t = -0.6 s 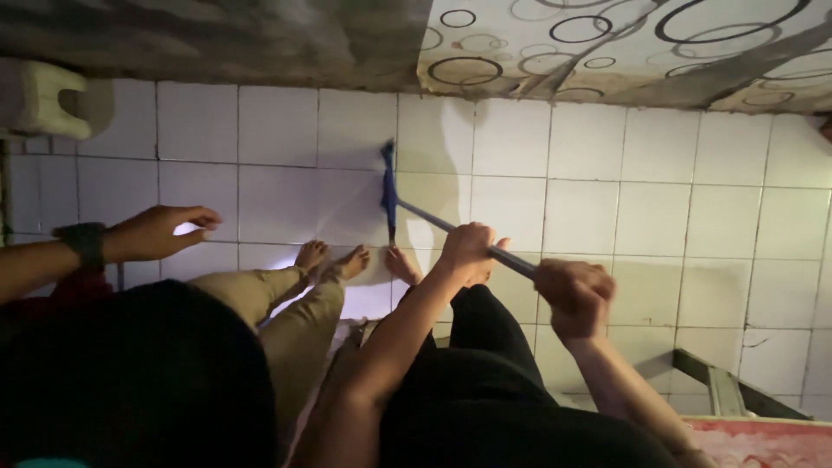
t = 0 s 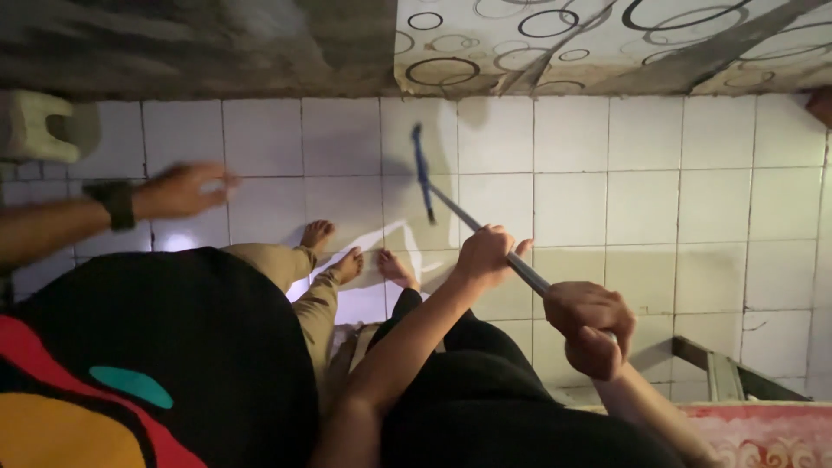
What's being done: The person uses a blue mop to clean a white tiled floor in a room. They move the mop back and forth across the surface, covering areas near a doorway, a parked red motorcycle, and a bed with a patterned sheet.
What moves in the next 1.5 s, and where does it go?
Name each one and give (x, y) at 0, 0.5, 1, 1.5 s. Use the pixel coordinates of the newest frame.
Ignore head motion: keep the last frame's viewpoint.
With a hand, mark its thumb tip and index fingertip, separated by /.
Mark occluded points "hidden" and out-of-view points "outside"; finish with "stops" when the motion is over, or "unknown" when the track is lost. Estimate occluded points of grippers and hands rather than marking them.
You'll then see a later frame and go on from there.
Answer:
blue mop with gray handle: (471, 222) (495, 197) (474, 208) (536, 194)
left hand: (525, 242)/(505, 255) (527, 218)/(512, 228) (523, 226)/(507, 240) (559, 244)/(548, 229)
right hand: (567, 330)/(564, 341) (527, 266)/(528, 285) (600, 261)/(581, 284) (641, 255)/(627, 277)

